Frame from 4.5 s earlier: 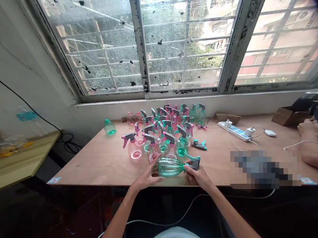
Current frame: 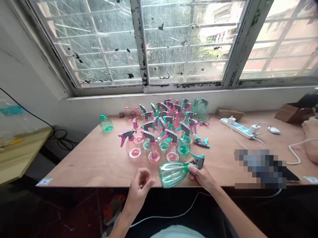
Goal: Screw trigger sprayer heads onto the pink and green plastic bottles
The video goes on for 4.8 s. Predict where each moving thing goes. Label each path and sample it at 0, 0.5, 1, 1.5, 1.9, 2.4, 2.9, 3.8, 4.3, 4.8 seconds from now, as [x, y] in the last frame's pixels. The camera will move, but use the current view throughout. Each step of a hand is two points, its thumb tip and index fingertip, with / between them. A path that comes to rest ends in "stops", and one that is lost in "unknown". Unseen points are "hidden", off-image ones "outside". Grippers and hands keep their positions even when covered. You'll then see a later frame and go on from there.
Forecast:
green spray bottle with teal and gray trigger head: [177, 173] [176, 166] [176, 166] [178, 166] [177, 167] stops
left hand: [157, 180]/[158, 178] [169, 175]/[163, 156] [169, 179]/[158, 152] [169, 179]/[159, 153] [170, 181]/[161, 153] [169, 181]/[161, 155] [168, 180]/[162, 154] [171, 187]/[165, 158] [169, 184]/[164, 157] [169, 181]/[163, 156]

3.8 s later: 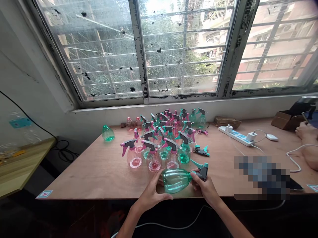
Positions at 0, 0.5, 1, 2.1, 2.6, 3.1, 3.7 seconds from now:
left hand: [172, 198]/[166, 167] [170, 195]/[165, 166] [170, 192]/[164, 165] [169, 191]/[163, 165] [169, 192]/[164, 163] [169, 192]/[164, 164] [170, 195]/[162, 164]
right hand: [192, 173]/[192, 174] [192, 173]/[193, 173] [192, 172]/[192, 173] [192, 173]/[192, 175] [192, 174]/[192, 176] [191, 175]/[191, 177] [190, 177]/[190, 181]

